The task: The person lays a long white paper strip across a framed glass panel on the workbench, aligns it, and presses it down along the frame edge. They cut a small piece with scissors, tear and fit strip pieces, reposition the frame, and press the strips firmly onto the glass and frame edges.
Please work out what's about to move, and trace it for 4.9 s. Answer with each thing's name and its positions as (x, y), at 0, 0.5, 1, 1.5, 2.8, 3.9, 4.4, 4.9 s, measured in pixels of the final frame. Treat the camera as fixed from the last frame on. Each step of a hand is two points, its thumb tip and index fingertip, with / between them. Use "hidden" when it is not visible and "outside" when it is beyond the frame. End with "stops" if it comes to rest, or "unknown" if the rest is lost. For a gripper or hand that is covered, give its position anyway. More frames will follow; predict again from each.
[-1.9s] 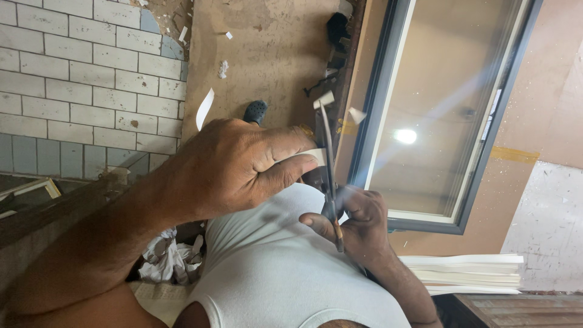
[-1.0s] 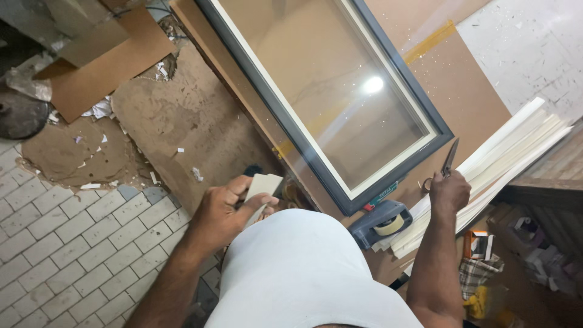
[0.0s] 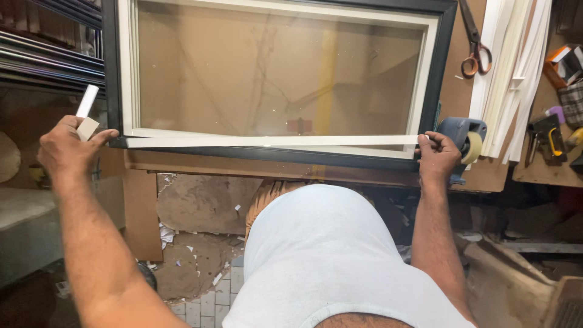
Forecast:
long white paper strip: (271, 141) (274, 148) (267, 150) (267, 147) (257, 140) stops
long white paper strip: (87, 114) (105, 139) (96, 139) (98, 134) outside (305, 3) stops
left hand: (117, 133)/(87, 125) (138, 132)/(111, 129) (133, 133)/(111, 119) (133, 133)/(109, 125) outside unknown
right hand: (421, 135)/(426, 133) (411, 159)/(430, 156) (414, 158)/(430, 153) (425, 157)/(450, 154) (442, 5)/(456, 9) (472, 53)/(473, 62) (553, 153)/(567, 152) (537, 159)/(540, 162)

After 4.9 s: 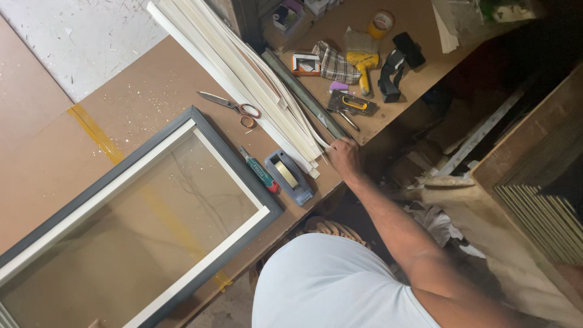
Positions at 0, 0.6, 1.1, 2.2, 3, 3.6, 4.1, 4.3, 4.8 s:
white paper strip: (296, 108) (361, 149) (287, 90) (110, 284) (172, 264) (162, 264) (159, 268) (150, 254) (153, 316)
left hand: (108, 295)/(97, 299) (312, 149)/(315, 141) (189, 159)/(188, 148) (162, 268)/(160, 258) (187, 266)/(203, 245) (198, 269)/(215, 250) (203, 270)/(217, 250) (173, 275)/(185, 246) outside/(99, 323)
right hand: (326, 145)/(329, 145) (430, 154)/(434, 152) (468, 134)/(463, 138) (274, 247)/(269, 243) (289, 277)/(266, 257) (287, 272)/(271, 257) (288, 271)/(275, 260) (284, 247)/(277, 240) (279, 255)/(267, 243)

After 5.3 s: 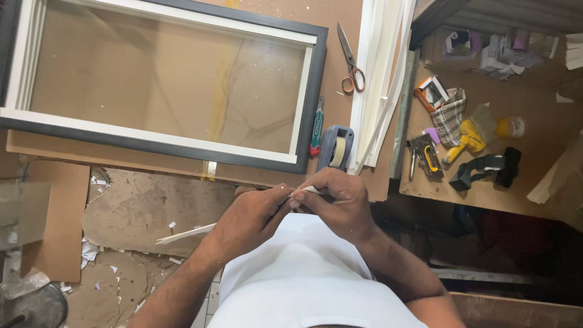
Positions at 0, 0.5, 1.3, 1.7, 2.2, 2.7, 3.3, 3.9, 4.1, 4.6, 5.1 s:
scissors with orange handles: (351, 64) (351, 62) (388, 175) (332, 282) outside outside (378, 209) (369, 183) stops
white paper strip: (208, 229) (241, 215) (291, 146) (385, 256) outside outside (239, 176) (279, 88) (292, 89) (301, 89) (305, 94)
white paper strip: hidden hidden hidden hidden hidden hidden hidden (264, 88) (277, 94) (243, 77) (243, 77)
left hand: (294, 205)/(293, 199) (243, 219)/(237, 226) (285, 148)/(285, 147) (383, 260)/(379, 251) outside outside (247, 161)/(258, 158) (275, 101)/(279, 94) (283, 100)/(288, 96) (276, 109)/(277, 82) (292, 129)/(303, 106)
right hand: (299, 196)/(300, 192) (342, 75)/(349, 71) (342, 198)/(351, 197) (287, 287)/(312, 294) outside outside (364, 220)/(362, 229) (291, 158)/(298, 151) (282, 141)/(288, 136) (292, 137)/(306, 142) (299, 155)/(306, 151)

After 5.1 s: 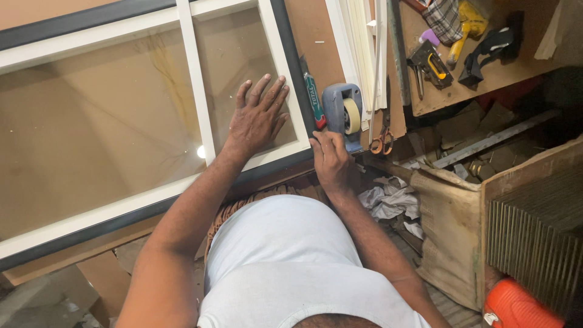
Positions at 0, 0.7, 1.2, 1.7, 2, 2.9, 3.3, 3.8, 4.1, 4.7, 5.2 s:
left hand: (288, 116)/(287, 84) (289, 115)/(289, 86) (294, 144)/(291, 85) (292, 149)/(291, 86) (293, 148)/(292, 85) (290, 150)/(288, 84) (290, 150)/(289, 84) (291, 149)/(289, 84) (290, 150)/(289, 84) (296, 154)/(289, 82) (300, 153)/(291, 82)
right hand: (309, 142)/(315, 134) (306, 159)/(306, 145) (339, 148)/(364, 133) (351, 118)/(348, 122) (356, 124)/(349, 130) (323, 152)/(319, 153) (298, 144)/(299, 129) (293, 145)/(295, 129) (302, 144)/(316, 127) (303, 143)/(319, 131) (352, 117)/(350, 119)

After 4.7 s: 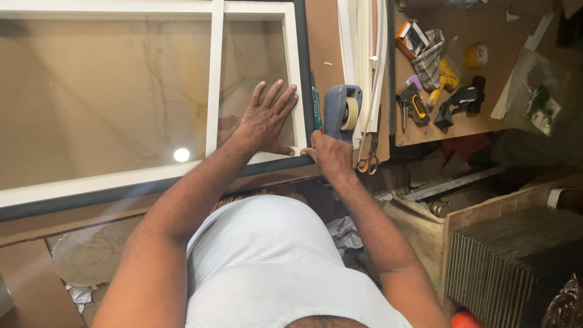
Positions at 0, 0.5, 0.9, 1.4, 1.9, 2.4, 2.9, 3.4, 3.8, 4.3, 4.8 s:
left hand: (294, 160)/(298, 93) (298, 159)/(301, 92) (295, 161)/(299, 94) (300, 151)/(297, 93) (298, 63)/(287, 39) (290, 27)/outside (287, 30)/outside (295, 37)/outside (299, 38)/outside stops
right hand: (300, 152)/(316, 143) (348, 135)/(345, 137) (351, 143)/(345, 145) (346, 148)/(345, 149) (400, 117)/(398, 120) (339, 12)/(335, 4) outside outside outside outside (305, 8)/outside

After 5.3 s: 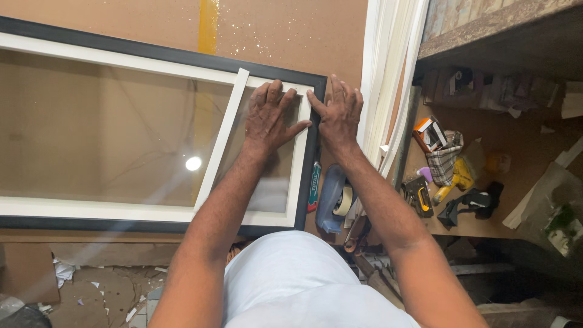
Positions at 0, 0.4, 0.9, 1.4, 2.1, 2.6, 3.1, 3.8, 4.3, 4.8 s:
white paper strip: (221, 139) (221, 139) (221, 139) (224, 131) (230, 132) (53, 121) outside outside outside outside
left hand: (314, 124)/(296, 82) (317, 122)/(305, 79) (313, 122)/(298, 76) (230, 160)/(209, 141) (206, 165)/(208, 158) (16, 172)/(34, 167) outside outside outside outside
right hand: (322, 100)/(304, 88) (343, 124)/(342, 102) (348, 231)/(349, 224) (339, 213)/(334, 214) (327, 224)/(332, 227) (152, 216)/(177, 196) outside outside outside outside

